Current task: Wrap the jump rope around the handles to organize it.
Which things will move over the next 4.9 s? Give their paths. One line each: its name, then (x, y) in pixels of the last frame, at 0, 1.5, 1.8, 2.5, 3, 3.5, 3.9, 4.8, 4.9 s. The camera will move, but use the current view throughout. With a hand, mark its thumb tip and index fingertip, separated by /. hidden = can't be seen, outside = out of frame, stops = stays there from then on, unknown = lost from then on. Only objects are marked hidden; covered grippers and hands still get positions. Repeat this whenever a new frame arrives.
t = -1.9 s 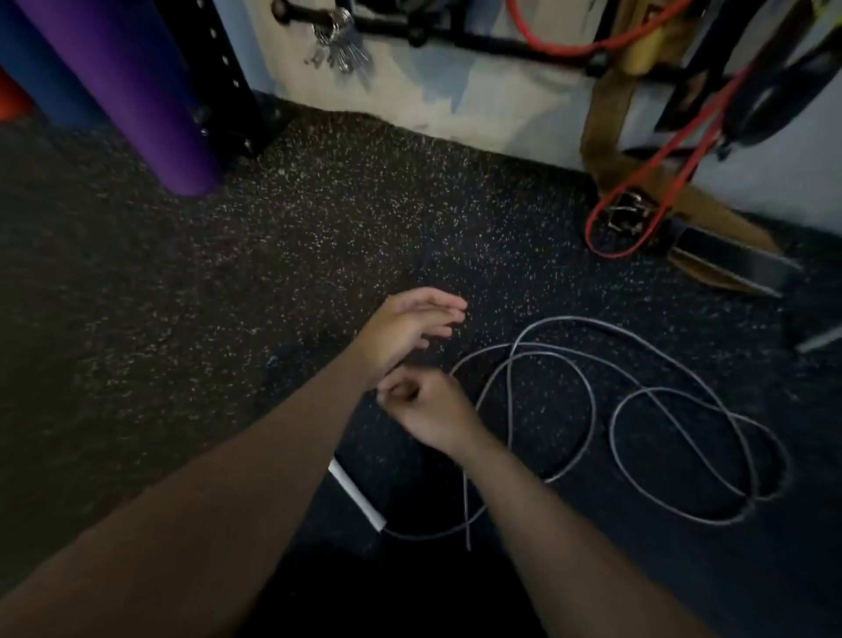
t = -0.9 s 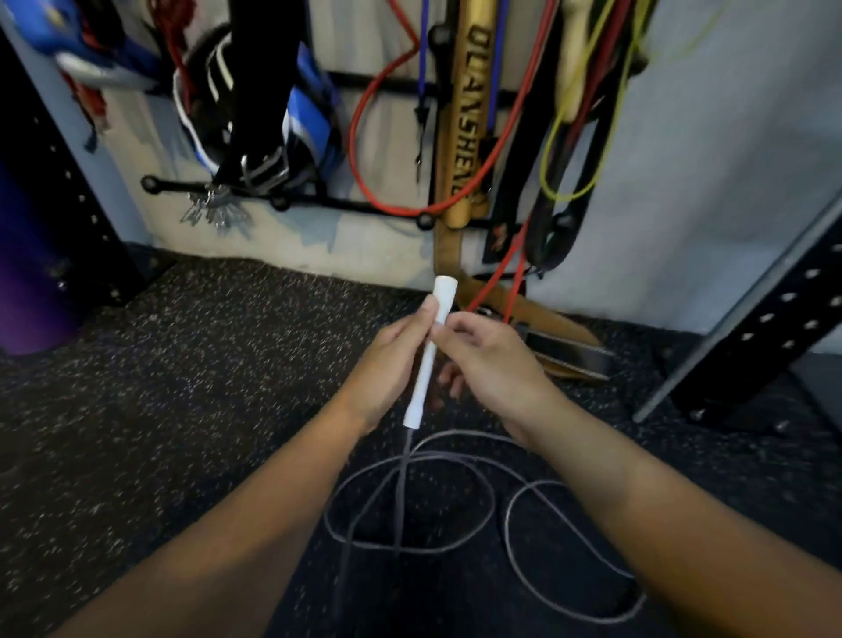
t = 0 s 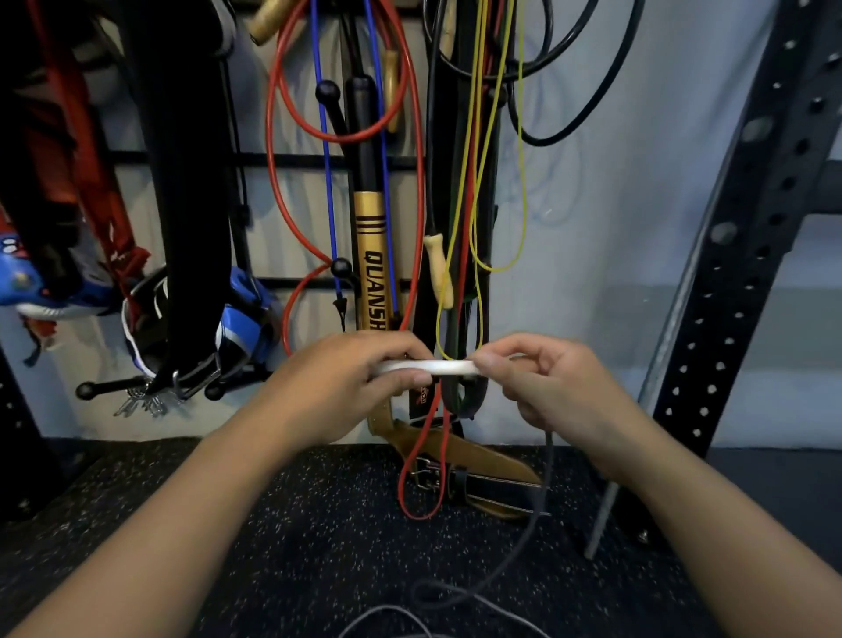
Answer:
gray jump rope with white handle: (441, 368) (460, 371) (434, 406) (428, 342) (445, 314) (458, 324) (487, 344) (428, 301) (433, 294)
left hand: (425, 374)/(430, 367) (476, 352)/(484, 318) (480, 368)/(478, 346) (366, 283)/(379, 281) (375, 286)/(387, 278) (385, 294)/(398, 286) (488, 327)/(465, 364) (381, 259)/(402, 248) (390, 260)/(407, 249)
right hand: (483, 353)/(477, 367) (476, 337)/(462, 338) (474, 338)/(481, 344) (478, 347)/(455, 366) (508, 328)/(493, 338) (525, 321)/(514, 342) (499, 318)/(496, 313) (478, 306)/(457, 287) (499, 292)/(464, 282)

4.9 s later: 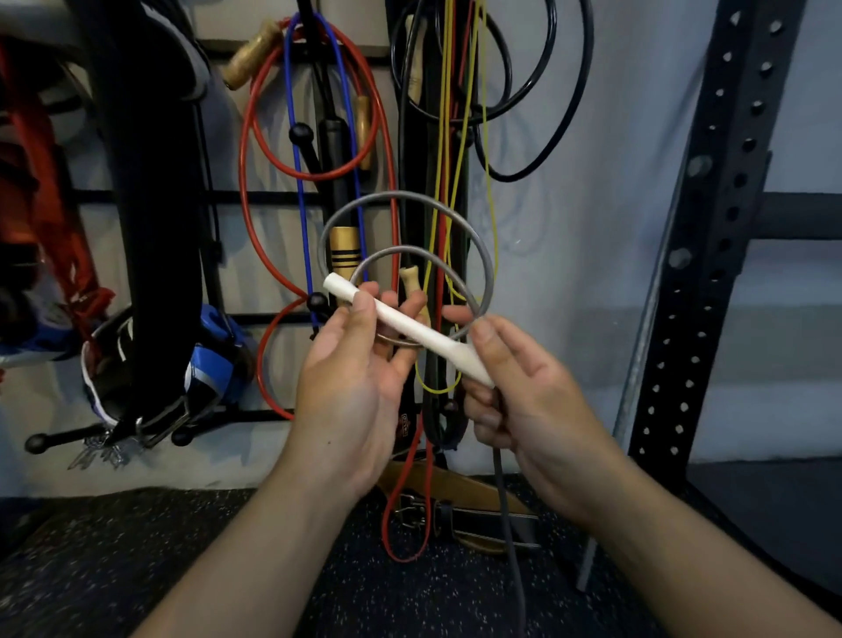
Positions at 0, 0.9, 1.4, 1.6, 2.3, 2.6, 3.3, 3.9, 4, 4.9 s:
gray jump rope with white handle: (410, 326) (445, 424) (403, 323) (401, 305) (462, 368) (458, 432) (464, 362) (440, 327) (447, 325) (467, 437)
left hand: (365, 296)/(383, 284) (511, 420)/(500, 359) (370, 261)/(393, 268) (332, 247)/(361, 249) (414, 319)/(413, 288) (506, 402)/(505, 403) (430, 298)/(456, 330) (402, 312)/(463, 317) (423, 318)/(475, 320) (526, 422)/(512, 308)
right hand: (474, 326)/(439, 316) (458, 364)/(471, 357) (533, 300)/(503, 362) (499, 327)/(451, 360) (502, 345)/(507, 385) (476, 392)/(486, 424) (601, 284)/(516, 362) (503, 317)/(477, 347) (515, 308)/(500, 342) (469, 368)/(494, 345)

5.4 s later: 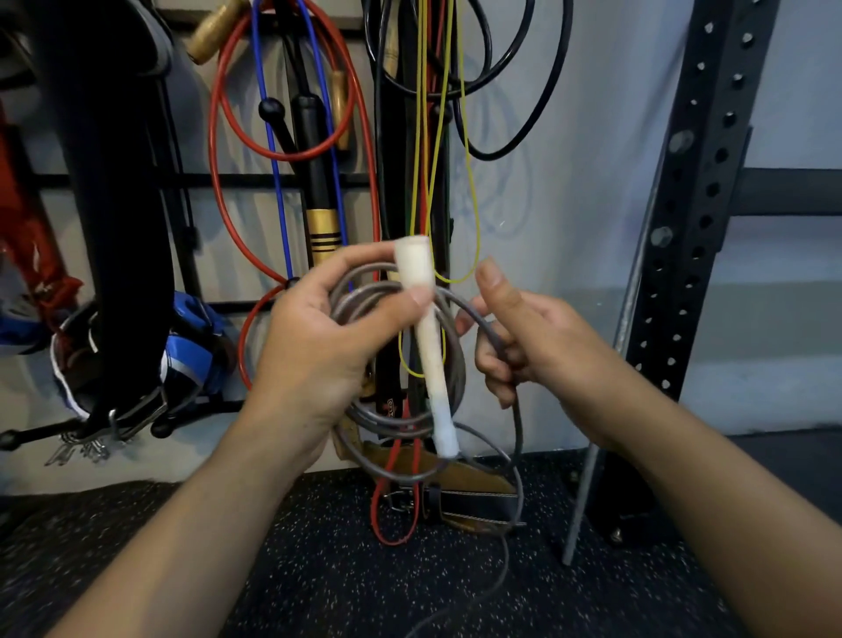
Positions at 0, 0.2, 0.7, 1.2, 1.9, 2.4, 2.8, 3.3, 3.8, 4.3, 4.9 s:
gray jump rope with white handle: (421, 362) (383, 321) (412, 321) (438, 381) (425, 333) (385, 256) (374, 281) (371, 276) (422, 276) (447, 372) (427, 380)
left hand: (427, 299)/(406, 251) (332, 249)/(316, 239) (359, 291)/(351, 279) (468, 317)/(459, 359) (407, 258)/(407, 331) (290, 190)/(348, 260) (274, 240)/(327, 281) (303, 273)/(366, 293) (411, 298)/(461, 296) (518, 447)/(499, 301) (465, 354)/(453, 312)
right hand: (483, 260)/(457, 333) (444, 308)/(419, 360) (462, 296)/(447, 328) (454, 337)/(463, 367) (522, 278)/(483, 338) (533, 288)/(520, 328) (554, 263)/(511, 245) (402, 297)/(419, 288) (464, 286)/(465, 314) (463, 367)/(497, 374) (471, 258)/(483, 294)

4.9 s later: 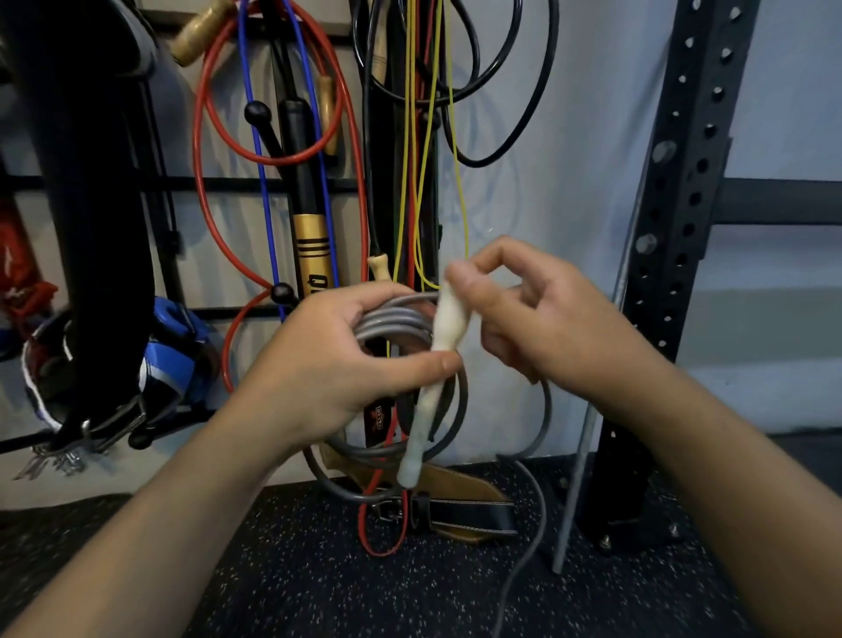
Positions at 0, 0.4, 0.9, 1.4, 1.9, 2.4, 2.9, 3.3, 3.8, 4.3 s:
gray jump rope with white handle: (414, 388) (402, 338) (422, 335) (428, 417) (405, 370) (384, 282) (376, 280) (403, 298) (438, 369) (428, 375)
left hand: (453, 362)/(440, 318) (355, 257)/(346, 259) (365, 294)/(384, 283) (464, 422)/(443, 395) (413, 338)/(392, 351) (312, 242)/(347, 292) (339, 272)/(411, 273) (406, 357)/(394, 282) (503, 453)/(487, 256) (478, 417)/(462, 374)
right hand: (459, 264)/(471, 300) (472, 271)/(413, 331) (464, 288)/(461, 331) (406, 371)/(425, 384) (510, 288)/(568, 358) (488, 273)/(436, 318) (407, 318)/(400, 316) (458, 320)/(467, 343) (458, 374)/(485, 387) (438, 385)/(458, 355)

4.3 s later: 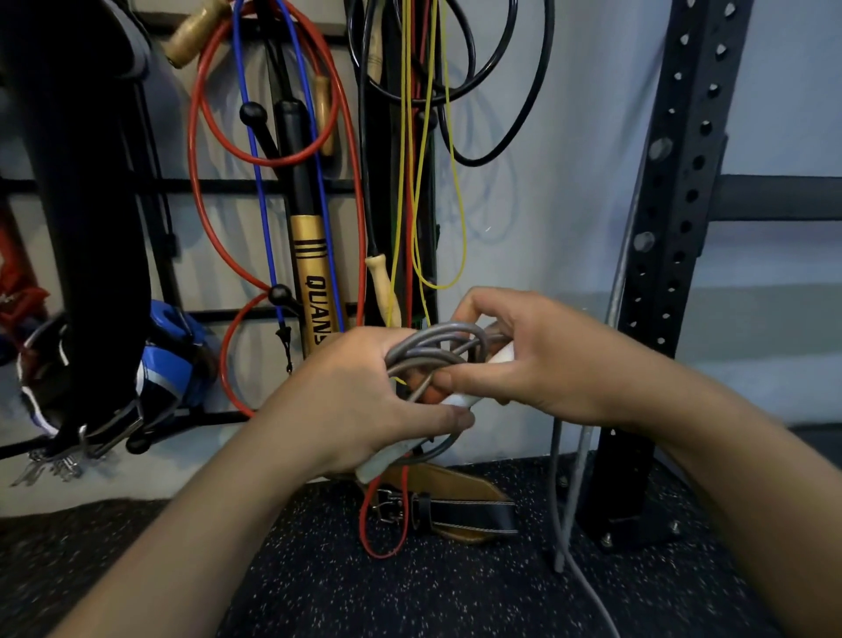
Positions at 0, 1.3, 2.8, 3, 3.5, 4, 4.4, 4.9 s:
gray jump rope with white handle: (428, 375) (409, 321) (365, 273) (367, 265) (375, 276) (427, 316) (447, 393) (438, 396)
left hand: (478, 417)/(462, 374) (386, 287)/(414, 288) (359, 250)/(349, 247) (360, 235)/(344, 250) (357, 269)/(376, 271) (411, 330)/(360, 226) (521, 461)/(500, 297) (478, 419)/(468, 310)
right hand: (437, 384)/(457, 354) (423, 316)/(432, 335) (522, 273)/(498, 356) (497, 276)/(421, 319) (396, 314)/(393, 319) (470, 327)/(494, 348) (454, 379)/(487, 375) (437, 366)/(466, 330)

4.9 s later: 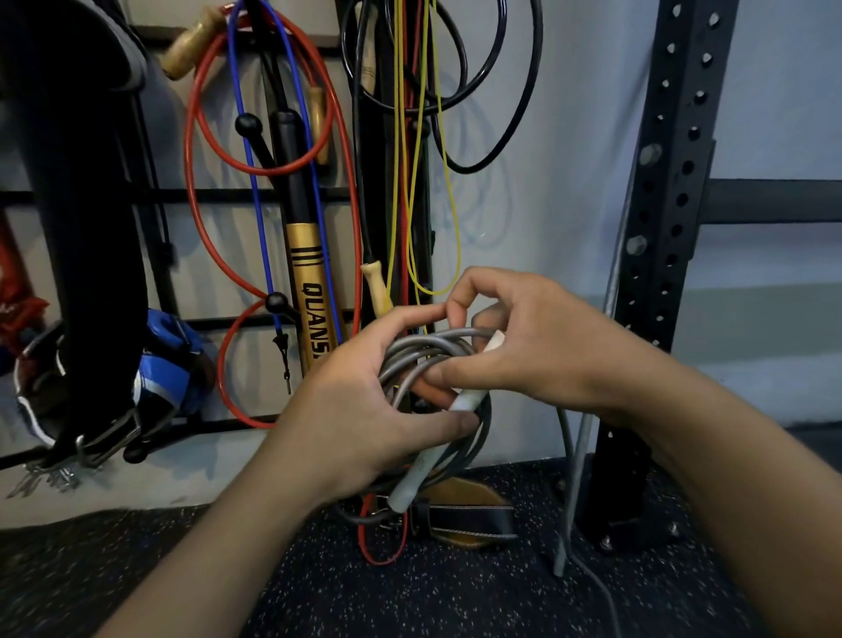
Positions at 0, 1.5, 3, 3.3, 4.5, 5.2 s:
gray jump rope with white handle: (432, 401) (434, 321) (381, 290) (370, 294) (411, 429) (396, 356)
left hand: (471, 424)/(460, 317) (380, 323)/(374, 297) (340, 277)/(366, 284) (336, 285)/(367, 298) (485, 466)/(471, 328) (368, 289)/(367, 277)
right hand: (430, 373)/(458, 336) (457, 279)/(468, 323) (493, 263)/(427, 335) (430, 286)/(403, 332) (395, 402)/(433, 399) (487, 219)/(454, 310)

